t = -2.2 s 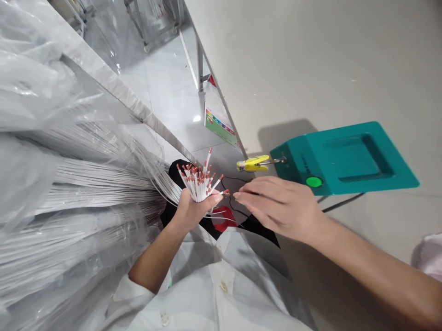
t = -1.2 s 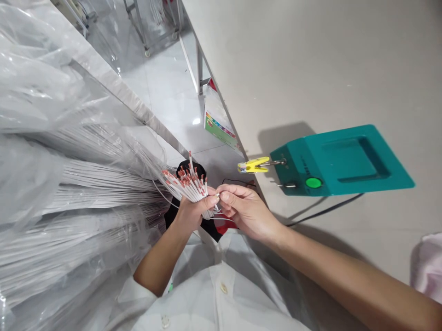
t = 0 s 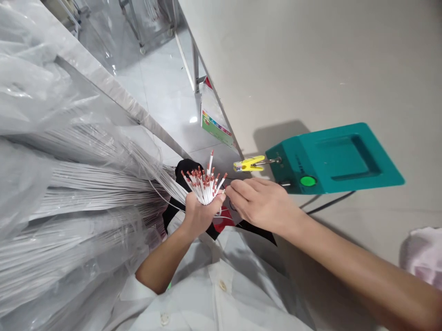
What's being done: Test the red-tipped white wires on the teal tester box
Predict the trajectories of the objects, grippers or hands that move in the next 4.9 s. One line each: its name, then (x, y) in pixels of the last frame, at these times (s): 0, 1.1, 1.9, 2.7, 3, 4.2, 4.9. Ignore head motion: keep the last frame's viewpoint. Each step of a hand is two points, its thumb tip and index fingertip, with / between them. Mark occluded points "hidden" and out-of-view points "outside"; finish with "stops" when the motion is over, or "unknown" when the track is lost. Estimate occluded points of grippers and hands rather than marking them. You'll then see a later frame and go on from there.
bundle of red-tipped white wires: (204, 188) (211, 188) (209, 169) (215, 168) (209, 174) (202, 184) (185, 186)
left hand: (225, 194)/(225, 202) (228, 197)/(222, 204) (232, 174)/(225, 163) (236, 175)/(230, 163) (229, 179)/(222, 170) (223, 191)/(221, 188) (206, 187)/(206, 184)
right hand: (233, 194)/(230, 194) (238, 196)/(236, 201) (265, 158)/(268, 169) (250, 172)/(246, 152) (247, 181)/(250, 156) (230, 189)/(224, 185) (218, 188)/(215, 192)

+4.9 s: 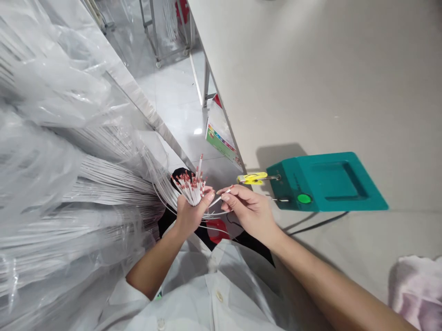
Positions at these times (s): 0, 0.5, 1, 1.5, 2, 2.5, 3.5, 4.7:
bundle of red-tipped white wires: (191, 189) (177, 191) (195, 196) (198, 193) (199, 196) (193, 193) (187, 188) (204, 194)
left hand: (211, 193)/(210, 191) (194, 193)/(192, 188) (211, 198)/(212, 194) (214, 196)/(214, 195) (216, 200)/(215, 205) (212, 202)/(211, 210) (209, 199)/(209, 202) (226, 207)/(226, 214)
right hand: (223, 194)/(219, 198) (213, 202)/(213, 210) (212, 202)/(208, 208) (225, 197)/(216, 194) (219, 196)/(218, 202) (227, 195)/(221, 191) (211, 192)/(208, 195) (231, 204)/(222, 207)

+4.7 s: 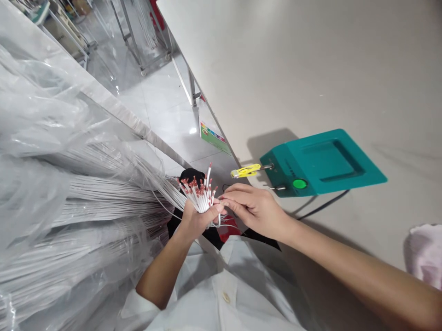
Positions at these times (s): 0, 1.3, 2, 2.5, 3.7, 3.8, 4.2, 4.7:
bundle of red-tipped white wires: (200, 196) (212, 177) (207, 180) (191, 189) (208, 195) (209, 193) (201, 189) (201, 193)
left hand: (223, 206)/(225, 213) (234, 180)/(228, 168) (229, 183)/(223, 173) (215, 197)/(216, 198) (226, 206)/(222, 200) (225, 204)/(222, 198) (219, 195)/(219, 198) (219, 198)/(221, 201)
right hand: (227, 202)/(220, 206) (259, 162)/(265, 175) (245, 182)/(245, 157) (219, 198)/(213, 192) (218, 198)/(216, 202) (221, 195)/(219, 200) (223, 191)/(223, 200) (225, 190)/(220, 193)

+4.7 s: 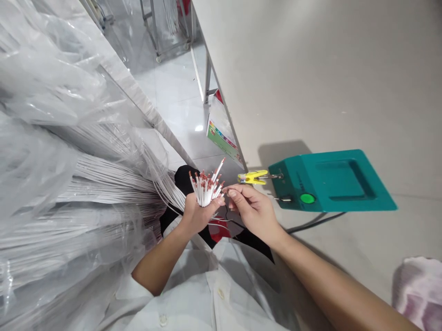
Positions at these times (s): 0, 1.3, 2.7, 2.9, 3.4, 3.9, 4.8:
left hand: (223, 198)/(224, 202) (223, 196)/(223, 199) (225, 210)/(222, 207) (223, 208)/(222, 207) (226, 213)/(219, 207) (223, 198)/(226, 201) (223, 202)/(226, 203)
right hand: (231, 192)/(224, 194) (226, 194)/(222, 196) (229, 205)/(223, 202) (230, 208)/(225, 196) (225, 209)/(221, 210) (230, 193)/(224, 195) (231, 201)/(224, 201)

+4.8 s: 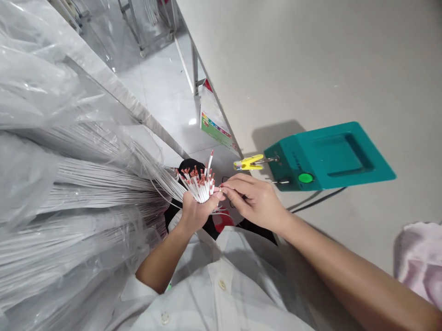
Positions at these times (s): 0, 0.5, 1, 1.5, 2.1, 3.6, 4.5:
bundle of red-tipped white wires: (200, 186) (200, 181) (203, 164) (211, 162) (212, 163) (211, 173) (215, 162)
left hand: (220, 193)/(223, 194) (220, 188)/(217, 176) (228, 171)/(225, 160) (236, 168)/(231, 159) (236, 172)/(230, 160) (232, 179)/(229, 168) (239, 172)/(232, 161)
right hand: (228, 191)/(221, 192) (244, 186)/(241, 186) (265, 158)/(263, 164) (269, 154)/(268, 167) (258, 164)/(251, 148) (259, 165)/(258, 155) (271, 155)/(267, 169)

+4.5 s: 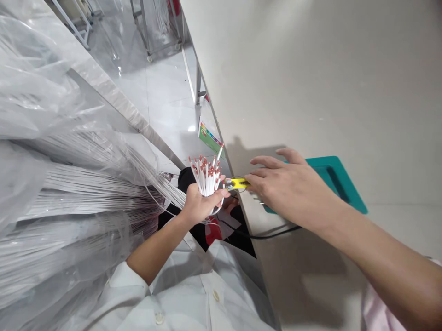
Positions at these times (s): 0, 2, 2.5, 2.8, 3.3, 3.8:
bundle of red-tipped white wires: (207, 177) hidden hidden hidden (178, 196) (180, 196)
right hand: (258, 179)/(254, 191) (211, 213)/(215, 215) unknown

